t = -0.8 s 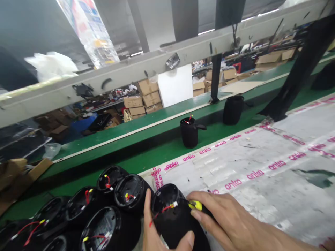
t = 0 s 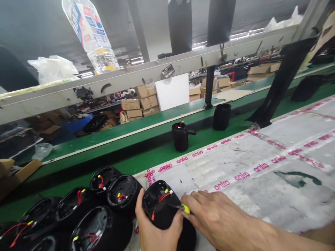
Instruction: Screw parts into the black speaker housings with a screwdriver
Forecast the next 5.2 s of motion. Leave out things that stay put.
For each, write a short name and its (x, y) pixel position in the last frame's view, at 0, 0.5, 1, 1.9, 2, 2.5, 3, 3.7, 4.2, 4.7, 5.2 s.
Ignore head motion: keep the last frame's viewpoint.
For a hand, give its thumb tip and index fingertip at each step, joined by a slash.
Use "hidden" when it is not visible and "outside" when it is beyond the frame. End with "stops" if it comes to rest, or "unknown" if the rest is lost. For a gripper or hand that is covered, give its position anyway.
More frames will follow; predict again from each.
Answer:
black cylindrical speaker housing: (167, 215) (169, 212) (170, 211) (170, 223) (171, 224) (170, 224) (172, 224) (174, 223) (171, 228) (168, 234) (170, 242)
yellow and black screwdriver: (185, 208) (187, 206) (188, 204) (192, 204) (189, 206) (186, 212) (188, 212) (189, 215) (189, 217) (195, 214) (186, 223)
left hand: (172, 206)/(143, 190) (173, 203)/(143, 190) (175, 202)/(144, 189) (171, 212)/(148, 194) (172, 213)/(148, 195) (173, 212)/(147, 195) (176, 212)/(148, 194) (178, 210)/(148, 194) unknown
right hand: (189, 214)/(188, 213) (196, 213)/(188, 214) (200, 211)/(191, 212) (190, 206)/(187, 206) (190, 208)/(188, 207) (187, 218)/(188, 216) (194, 218)/(194, 222) unknown

